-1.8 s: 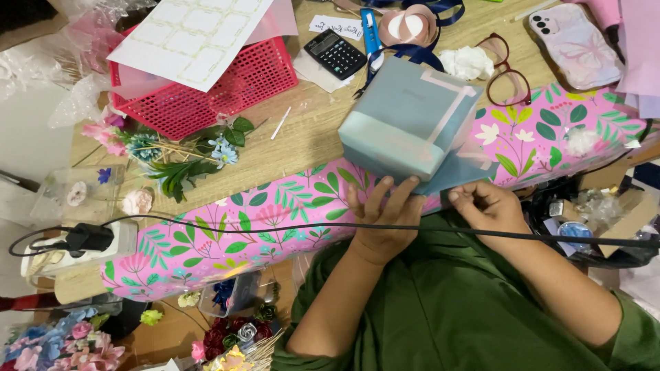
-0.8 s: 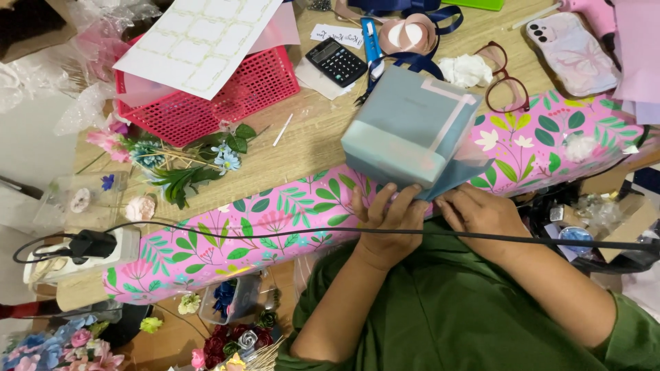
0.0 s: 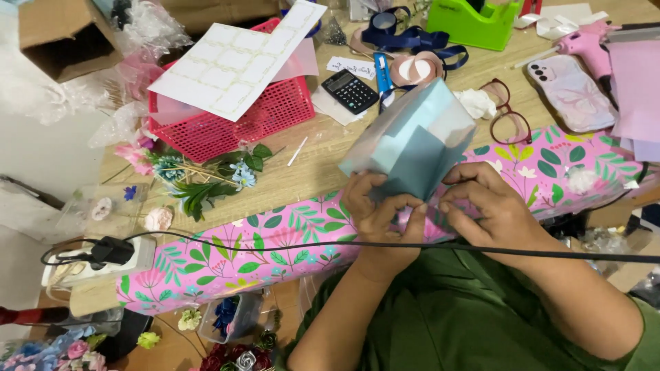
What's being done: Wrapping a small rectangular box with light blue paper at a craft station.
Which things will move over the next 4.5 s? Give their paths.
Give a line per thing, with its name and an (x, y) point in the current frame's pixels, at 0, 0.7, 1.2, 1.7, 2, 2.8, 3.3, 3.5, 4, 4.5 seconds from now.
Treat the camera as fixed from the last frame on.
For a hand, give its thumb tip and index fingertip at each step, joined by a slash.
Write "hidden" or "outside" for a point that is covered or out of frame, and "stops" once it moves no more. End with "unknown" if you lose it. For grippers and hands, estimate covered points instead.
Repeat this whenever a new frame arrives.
small box partly wrapped in blue paper: (407, 142) (375, 135) (381, 129) (376, 132) (375, 137) (414, 150) (411, 157) (416, 161) (418, 159) (415, 155)
light blue paper sheet: (441, 160) (401, 145) (404, 140) (403, 145) (402, 148) (443, 158) (436, 182) (440, 182) (435, 184) (430, 188)
left hand: (423, 204)/(416, 206) (356, 174)/(354, 175) (374, 179)/(366, 176) (377, 179)/(337, 152) (383, 177)/(302, 137) (409, 205)/(335, 152) (408, 167)/(400, 161) (408, 159)/(396, 191) (411, 155)/(404, 191) (419, 147)/(412, 183)
right hand: (443, 204)/(442, 199) (509, 162)/(522, 149) (638, 155)/(640, 152) (592, 174)/(597, 172) (589, 196)/(579, 180) (509, 191)/(523, 170) (431, 183)/(437, 152) (433, 184)/(439, 154) (423, 173)/(430, 150) (425, 160)/(436, 155)

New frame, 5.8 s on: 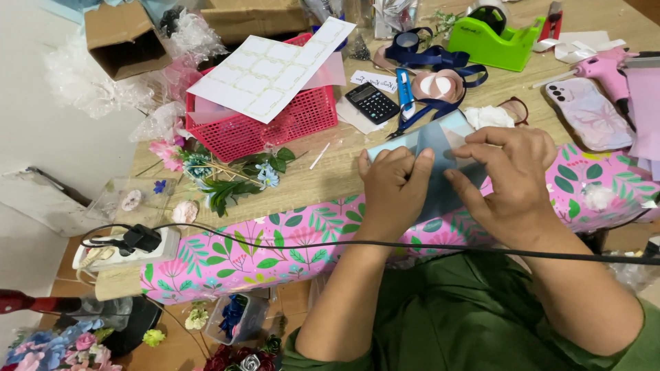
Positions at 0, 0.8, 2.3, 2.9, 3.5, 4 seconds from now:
light blue paper sheet: (445, 185) (438, 184) (433, 178) (445, 178) (443, 173) (445, 172)
left hand: (428, 154)/(410, 191) (425, 155)/(413, 191) (427, 157)/(415, 192) (430, 158)/(416, 186) (420, 189)/(410, 180) (430, 189)/(415, 181)
right hand: (448, 169)/(457, 152) (440, 174)/(444, 164) (444, 166)/(448, 172) (436, 185)/(458, 169) (434, 196)/(456, 162) (444, 190)/(455, 163)

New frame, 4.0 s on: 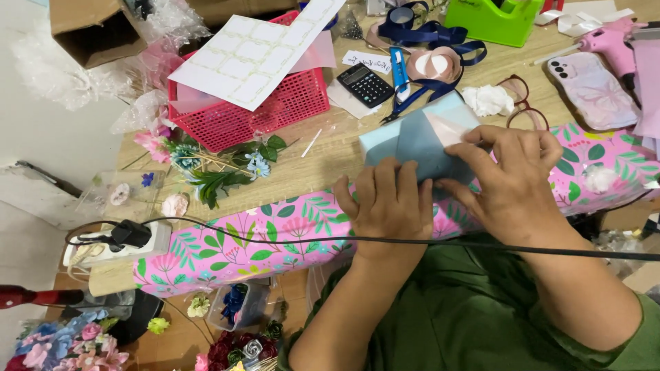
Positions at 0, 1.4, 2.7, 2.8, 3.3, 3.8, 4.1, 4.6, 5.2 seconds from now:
small box partly wrapped in blue paper: (421, 141) (428, 148) (439, 134) (438, 133) (439, 134) (439, 135) (443, 141) (433, 146) (430, 144)
light blue paper sheet: (441, 160) (454, 155) (476, 143) (476, 142) (489, 144) (491, 176) (485, 177) (501, 183) (484, 181)
left hand: (425, 179)/(409, 170) (447, 201)/(458, 177) (473, 173)/(458, 121) (473, 174)/(459, 123) (463, 184)/(462, 130) (454, 187)/(450, 138) (447, 195)/(450, 155) (494, 156)/(514, 127) (471, 168)/(488, 131)
right hand: (440, 177)/(452, 150) (436, 196)/(466, 157) (484, 145)/(496, 149) (489, 145)/(494, 150) (510, 143)/(516, 155) (536, 150)/(537, 153) (509, 170)/(534, 142) (519, 178)/(544, 128) (491, 155)/(523, 103)

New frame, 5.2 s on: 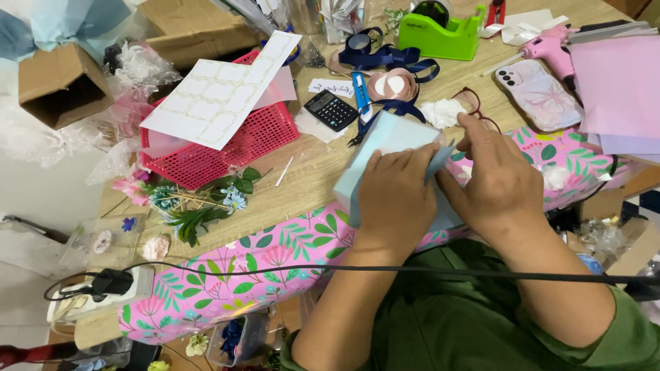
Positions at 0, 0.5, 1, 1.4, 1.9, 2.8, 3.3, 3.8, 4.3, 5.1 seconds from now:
small box partly wrapped in blue paper: (390, 160) (388, 163) (388, 161) (369, 156) (347, 179) (332, 173) (319, 172) stops
light blue paper sheet: (441, 191) (449, 200) (451, 201) (460, 195) (448, 186) (506, 180) (500, 203) (459, 230) (465, 268) (473, 261)
left hand: (428, 179)/(437, 144) (430, 177)/(443, 164) (433, 176)/(438, 170) (391, 175)/(408, 149) (293, 171)/(296, 148) (280, 170)/(277, 150) (438, 230)/(427, 221) (393, 220)/(395, 222) (436, 242)/(446, 238) (473, 258)/(470, 263)
right hand: (445, 165)/(463, 116) (455, 164)/(457, 139) (468, 160)/(466, 157) (488, 149)/(494, 150) (501, 154)/(510, 158) (570, 156)/(580, 160) (574, 215)/(577, 216) (507, 271)/(515, 234) (515, 242)/(487, 213) (486, 248)/(489, 257)

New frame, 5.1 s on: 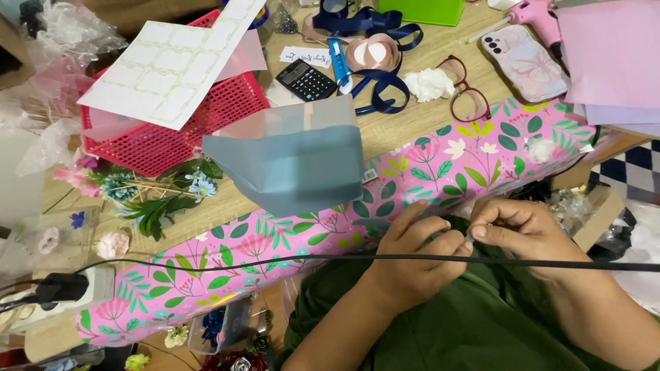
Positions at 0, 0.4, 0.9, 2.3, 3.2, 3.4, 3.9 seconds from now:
light blue paper sheet: (464, 248) (472, 245) (435, 220) (457, 250) (416, 195) (424, 195) (454, 289)
left hand: (466, 245)/(462, 250) (441, 245)/(454, 250) (405, 214)/(408, 214) (423, 249)/(429, 244) (351, 206)/(334, 194) (415, 226)/(407, 223) (462, 237)/(487, 236)
right hand: (474, 231)/(477, 239) (555, 142)/(563, 148) (543, 152)/(561, 145) (530, 148)/(540, 154) (483, 221)/(483, 217) (491, 227)/(488, 218) (488, 261)/(482, 255)

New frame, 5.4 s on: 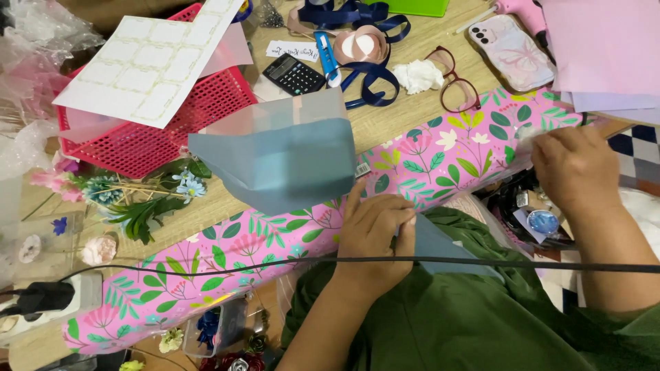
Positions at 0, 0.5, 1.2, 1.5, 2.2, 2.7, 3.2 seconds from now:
light blue paper sheet: (443, 253) (452, 222) (459, 233) (461, 236) (432, 217) (454, 212) (449, 217)
left hand: (407, 215)/(409, 220) (400, 215)/(410, 215) (441, 224)/(438, 203) (451, 216)/(450, 215) (459, 230)/(450, 241) (430, 223)/(427, 223) (395, 202)/(389, 203)
right hand: (541, 136)/(542, 145) (541, 148)/(547, 143) (470, 212)/(470, 218) (468, 216)/(463, 222) (467, 209)/(469, 214) (515, 144)/(522, 142) (528, 143)/(559, 132)

